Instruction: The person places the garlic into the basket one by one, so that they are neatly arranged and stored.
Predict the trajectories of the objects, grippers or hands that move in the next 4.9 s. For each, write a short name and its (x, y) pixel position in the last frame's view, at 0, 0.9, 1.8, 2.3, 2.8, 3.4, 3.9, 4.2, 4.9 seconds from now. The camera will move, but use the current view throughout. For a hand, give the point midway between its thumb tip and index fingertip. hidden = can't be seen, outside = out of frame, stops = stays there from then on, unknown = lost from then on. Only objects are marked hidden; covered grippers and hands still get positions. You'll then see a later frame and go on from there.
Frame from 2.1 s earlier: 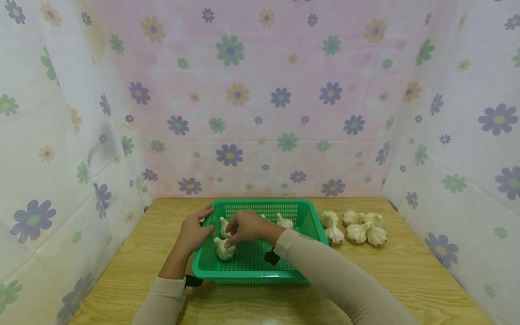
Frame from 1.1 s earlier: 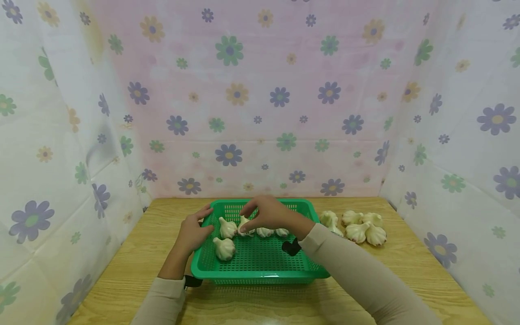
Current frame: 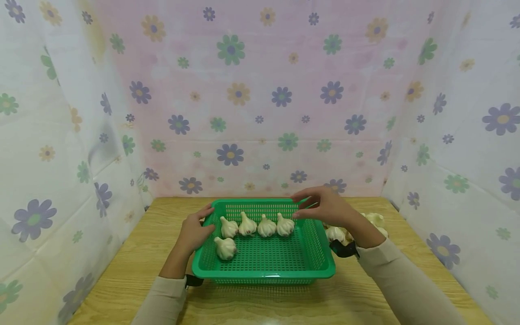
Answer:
white garlic bulb: (382, 233) (382, 233) (382, 233) (382, 233) (382, 233) (378, 233) (380, 232) (381, 229) (378, 218)
right hand: (298, 209) (354, 203) (381, 214) (384, 223) (382, 230) (381, 231) (384, 230) (386, 229) (385, 217)

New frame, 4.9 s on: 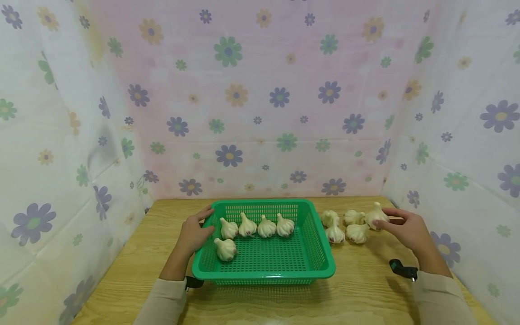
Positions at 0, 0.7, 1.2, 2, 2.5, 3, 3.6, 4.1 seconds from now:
white garlic bulb: (376, 218) (363, 208) (350, 203) (323, 201) (304, 204) (287, 212) (272, 222) (261, 230)
right hand: (384, 216) (371, 204) (358, 199) (329, 200) (311, 205) (293, 213) (277, 223) (269, 232)

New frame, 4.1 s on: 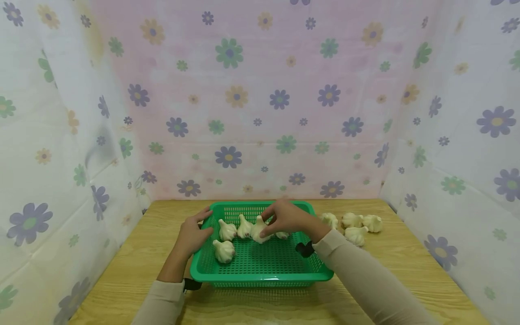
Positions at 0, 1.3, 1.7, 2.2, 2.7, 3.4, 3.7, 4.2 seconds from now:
white garlic bulb: (260, 232) (247, 247) (245, 247) stops
right hand: (268, 234) (253, 248) (251, 248) (247, 245) (247, 245) (249, 235) (252, 227) (269, 214)

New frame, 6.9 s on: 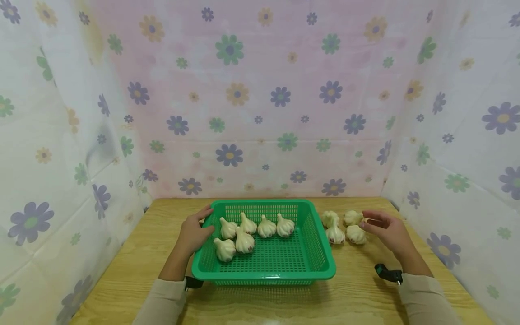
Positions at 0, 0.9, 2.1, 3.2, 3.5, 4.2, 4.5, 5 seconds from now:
white garlic bulb: (356, 235) (356, 234) (360, 230) (352, 214) (348, 206) (333, 199) (325, 198) (307, 199)
right hand: (368, 219) (363, 229) (365, 228) (357, 213) (352, 206) (339, 196) (328, 196) (311, 201)

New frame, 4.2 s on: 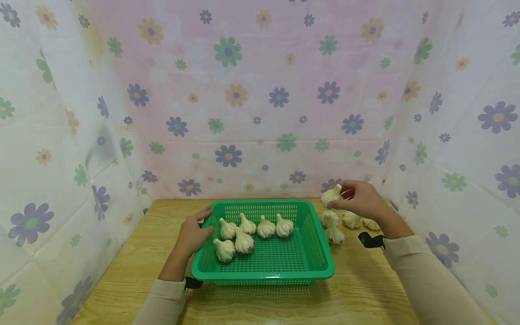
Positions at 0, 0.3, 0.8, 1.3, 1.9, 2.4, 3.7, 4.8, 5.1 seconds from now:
white garlic bulb: (331, 198) (323, 197) (305, 198) (291, 206) (277, 218) (267, 235) (265, 244) stops
right hand: (337, 196) (327, 196) (310, 201) (300, 212) (292, 219) (282, 233) (273, 244) (271, 232) (276, 226)

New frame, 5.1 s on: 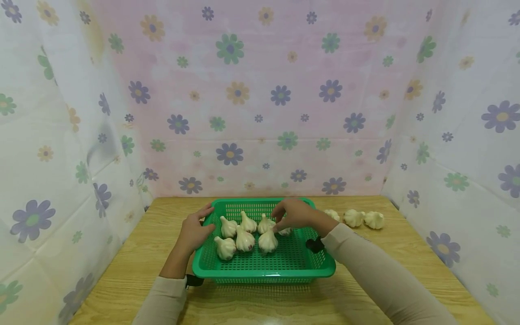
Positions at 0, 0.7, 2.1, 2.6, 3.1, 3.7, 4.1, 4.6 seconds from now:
right hand: (277, 225) (296, 210) (341, 211) (341, 221) (339, 223) (339, 230) (339, 230) (341, 225)

